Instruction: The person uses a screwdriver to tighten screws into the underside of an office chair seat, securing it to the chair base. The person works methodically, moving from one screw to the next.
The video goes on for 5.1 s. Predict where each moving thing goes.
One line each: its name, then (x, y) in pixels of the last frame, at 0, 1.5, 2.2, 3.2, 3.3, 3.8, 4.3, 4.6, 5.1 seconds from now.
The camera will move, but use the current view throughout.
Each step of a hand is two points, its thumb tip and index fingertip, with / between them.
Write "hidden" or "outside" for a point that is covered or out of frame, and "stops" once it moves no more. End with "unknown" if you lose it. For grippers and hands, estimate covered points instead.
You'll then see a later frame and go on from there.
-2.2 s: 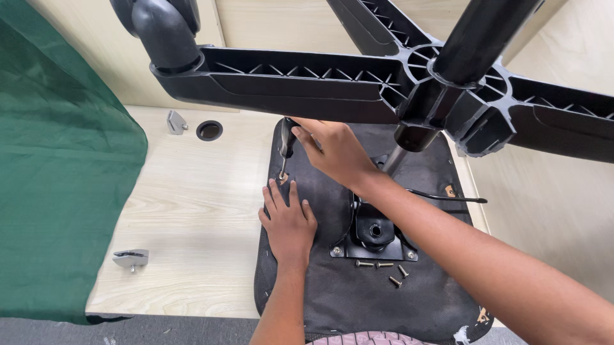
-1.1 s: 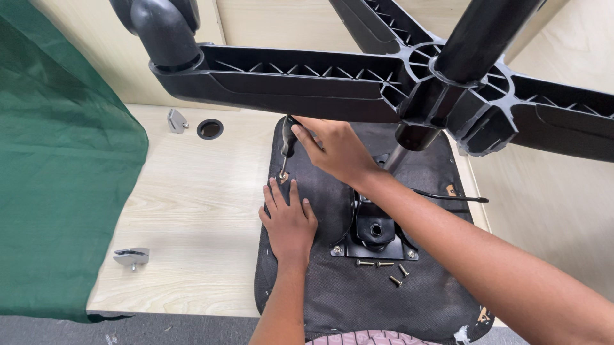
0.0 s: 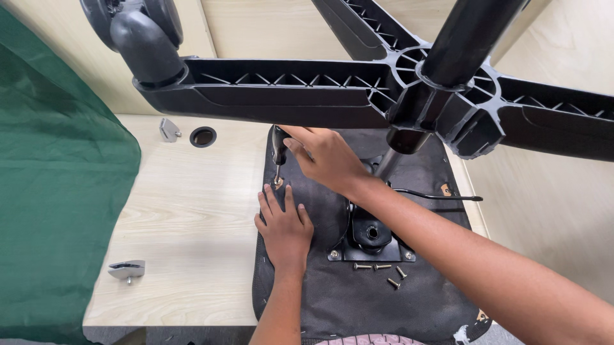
right hand: (287, 142)/(279, 124) (289, 141)/(291, 132) (286, 140)/(302, 141) (289, 139)/(300, 135) (283, 138)/(296, 131) (288, 132)/(291, 131) (285, 139)/(291, 134) stops

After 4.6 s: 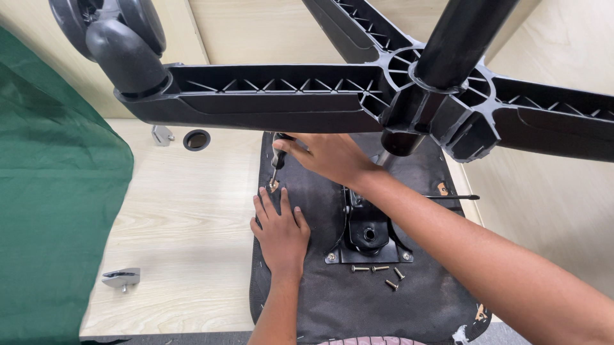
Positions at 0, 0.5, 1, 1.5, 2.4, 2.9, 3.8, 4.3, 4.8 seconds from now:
black-handled screwdriver: (278, 157) (275, 157) (273, 158) (274, 159) (281, 156) (300, 158) (348, 178) (341, 188) (330, 198)
silver screw: (361, 269) (361, 269) (361, 269) (361, 269) (361, 269) (361, 269) (358, 270) (333, 270) (259, 259)
left hand: (295, 210)/(280, 192) (293, 209)/(280, 191) (294, 209)/(280, 192) (294, 209)/(281, 192) (294, 209)/(280, 192) (295, 209)/(280, 191) (355, 275)/(349, 267) (333, 277)/(327, 271) (265, 258)/(260, 255)
right hand: (276, 148)/(284, 140) (288, 147)/(282, 139) (272, 152)/(290, 146) (275, 151)/(257, 128) (280, 145)/(294, 135) (303, 149)/(311, 139) (365, 164)/(365, 158) (355, 174)/(354, 167) (340, 181)/(339, 175)

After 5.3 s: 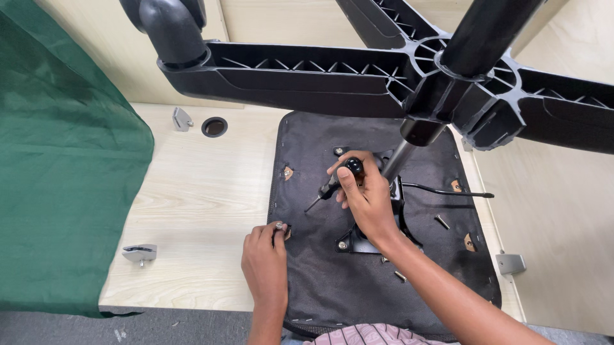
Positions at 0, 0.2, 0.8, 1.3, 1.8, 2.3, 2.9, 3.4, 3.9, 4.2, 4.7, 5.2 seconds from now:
black-handled screwdriver: (332, 185) (331, 186) (333, 186) (331, 187) (308, 194) (326, 188) (333, 190) (330, 187) (305, 193) (305, 195) (292, 203) (277, 211)
right hand: (342, 169)/(340, 165) (341, 171)/(339, 165) (345, 169)/(342, 164) (338, 172)/(338, 166) (313, 188)/(313, 176) (336, 174)/(334, 167) (344, 173)/(341, 167) (339, 172)/(339, 165) (314, 182)/(306, 174) (310, 185)/(303, 178) (289, 198)/(275, 181) (284, 213)/(266, 199)

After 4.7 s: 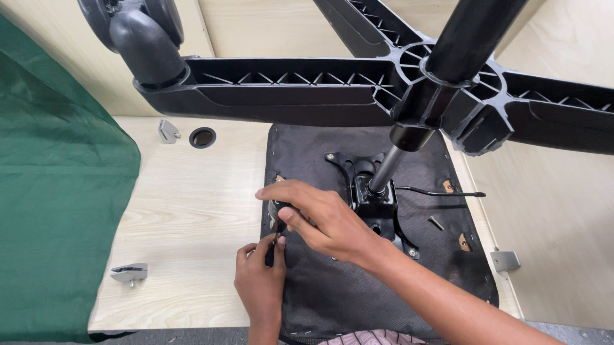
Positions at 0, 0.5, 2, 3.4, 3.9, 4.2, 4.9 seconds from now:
black-handled screwdriver: (281, 217) (266, 226) (267, 219) (261, 224) stops
left hand: (280, 240)/(273, 236) (281, 243)/(271, 238) (280, 245)/(263, 226) (279, 244)/(258, 226) (283, 243)/(270, 238) stops
right hand: (278, 212)/(263, 195) (273, 228)/(253, 215) (266, 230)/(253, 210) (263, 225)/(244, 214) (266, 227)/(251, 206) (267, 228)/(249, 211) (265, 228)/(247, 213)

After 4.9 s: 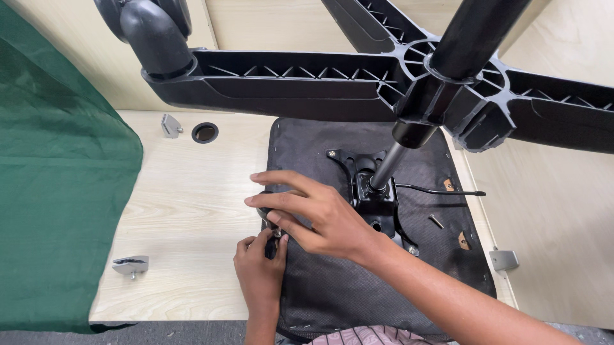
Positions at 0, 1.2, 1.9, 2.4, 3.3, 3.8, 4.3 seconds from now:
left hand: (285, 239)/(270, 231) (283, 239)/(273, 231) (284, 239)/(274, 231) (295, 244)/(267, 222) (298, 237)/(264, 219) (299, 237)/(264, 218) (296, 241)/(267, 222)

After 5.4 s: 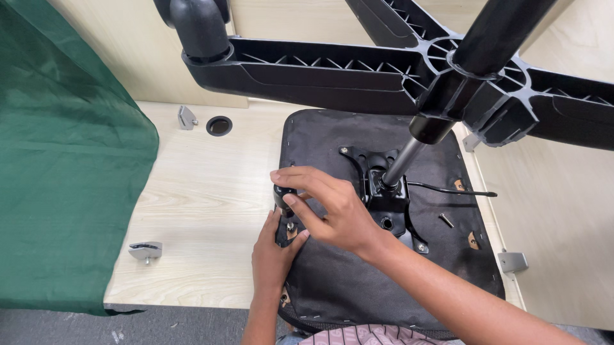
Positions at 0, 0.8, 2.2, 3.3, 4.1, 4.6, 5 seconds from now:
black-handled screwdriver: (284, 201) (287, 200) (286, 205) (288, 204) (286, 206) (284, 206) (280, 214)
right hand: (286, 199)/(276, 181) (277, 200)/(274, 182) (285, 207)/(276, 194) (279, 212)/(279, 194) (273, 214)/(279, 193) (295, 211)/(282, 199) (270, 221)/(269, 199)

